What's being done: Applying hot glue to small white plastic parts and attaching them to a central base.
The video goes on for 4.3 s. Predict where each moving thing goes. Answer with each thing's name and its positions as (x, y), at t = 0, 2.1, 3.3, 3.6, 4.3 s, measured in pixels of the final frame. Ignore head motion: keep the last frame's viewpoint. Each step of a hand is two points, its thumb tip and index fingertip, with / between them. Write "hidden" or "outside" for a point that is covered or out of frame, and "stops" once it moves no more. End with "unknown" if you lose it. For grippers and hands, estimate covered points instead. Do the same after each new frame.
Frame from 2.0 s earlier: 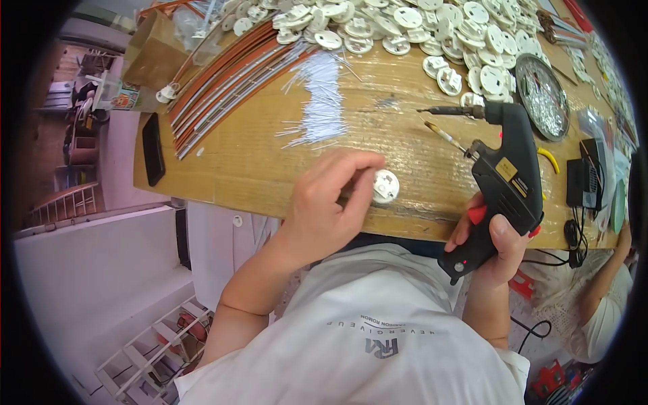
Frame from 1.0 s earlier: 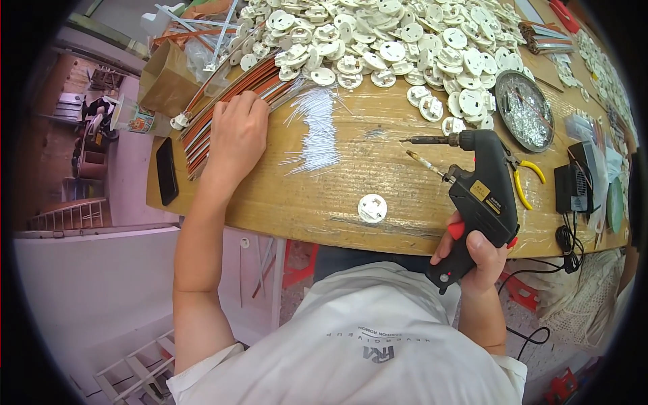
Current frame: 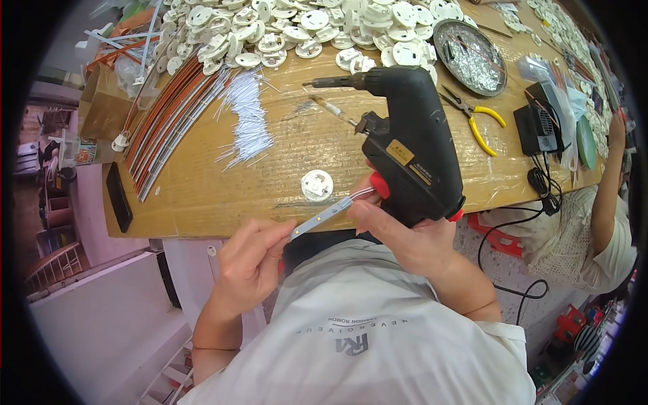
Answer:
black soldering gun with red trigger: (415, 152) (464, 185) (429, 232) (429, 233) (450, 222)
left hand: (283, 235)/(291, 222) (317, 221)/(321, 213) (315, 212)/(320, 205) stops
right hand: (356, 212)/(364, 165) (427, 245)/(419, 193) (422, 267)/(416, 251) stops

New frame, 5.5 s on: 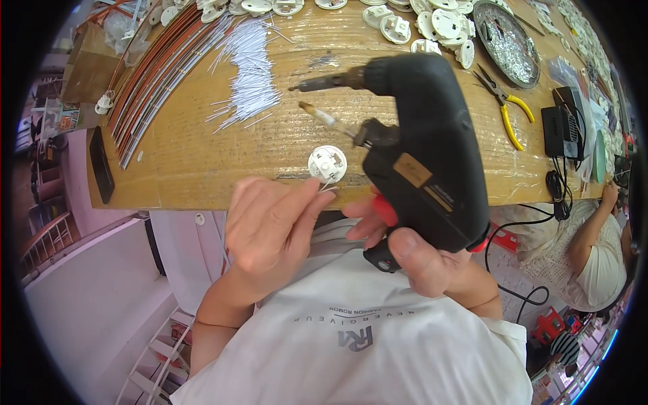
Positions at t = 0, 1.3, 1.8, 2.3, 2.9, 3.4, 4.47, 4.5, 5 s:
black soldering gun with red trigger: (427, 157) (433, 127) (428, 128) stops
left hand: (318, 199)/(319, 185) (303, 173)/(305, 171) (304, 171)/(304, 169) (303, 169)/(304, 164) (303, 168)/(303, 163) (301, 167)/(303, 162) (309, 170)/(309, 166) (308, 170)/(309, 166) (302, 166)/(302, 163)
right hand: (396, 235)/(372, 188) (395, 188)/(400, 181) (391, 191)/(400, 182) stops

